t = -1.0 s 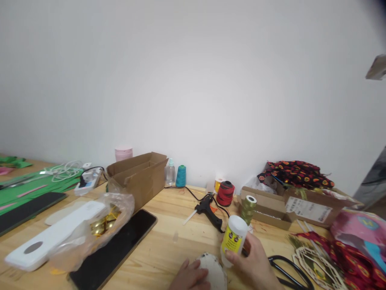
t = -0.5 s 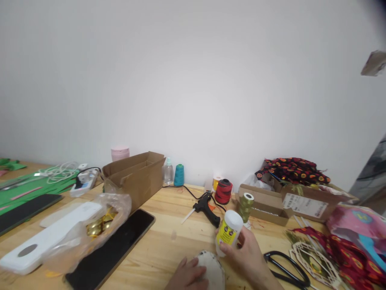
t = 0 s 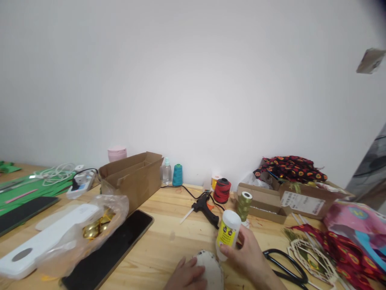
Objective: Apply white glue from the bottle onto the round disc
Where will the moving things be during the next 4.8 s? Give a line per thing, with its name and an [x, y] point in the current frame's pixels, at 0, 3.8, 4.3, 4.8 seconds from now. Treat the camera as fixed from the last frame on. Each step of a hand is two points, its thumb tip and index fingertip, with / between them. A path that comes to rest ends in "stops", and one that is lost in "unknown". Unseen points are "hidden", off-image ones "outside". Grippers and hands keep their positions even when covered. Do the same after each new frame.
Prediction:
white glue bottle with yellow label: [227, 234] [230, 229] [232, 234] [236, 231]
right hand: [219, 246]/[221, 232] [221, 238]/[224, 228] [223, 242]/[225, 230] [229, 237]/[230, 228]

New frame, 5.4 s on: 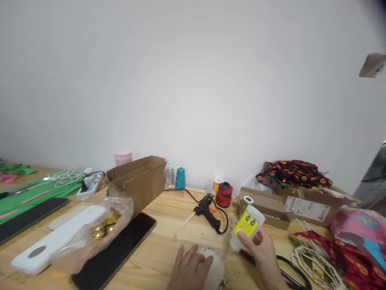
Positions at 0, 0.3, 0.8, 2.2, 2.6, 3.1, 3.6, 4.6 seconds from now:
white glue bottle with yellow label: [246, 226] [246, 227] [237, 232] [234, 233] [235, 237] [236, 235] [233, 244] [237, 241]
left hand: [215, 283]/[212, 259] [226, 289]/[214, 253] [211, 283]/[210, 280] [215, 289]/[211, 278] outside/[210, 277] outside/[210, 278] outside/[211, 278] outside/[210, 274]
right hand: [239, 231]/[239, 226] [238, 231]/[239, 227] [227, 236]/[231, 232] [225, 241]/[230, 235] [226, 244]/[229, 237] [226, 241]/[230, 234] [226, 252]/[228, 240] [228, 252]/[231, 240]

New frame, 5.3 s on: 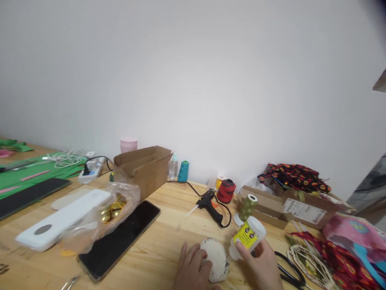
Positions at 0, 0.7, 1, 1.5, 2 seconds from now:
white glue bottle with yellow label: [247, 237] [241, 245] [259, 231] [269, 243] [281, 258]
round white disc: [212, 259] [213, 261] [213, 260] [217, 259] [223, 257]
right hand: [237, 239]/[241, 234] [231, 255]/[233, 244] [253, 234]/[252, 223] unknown

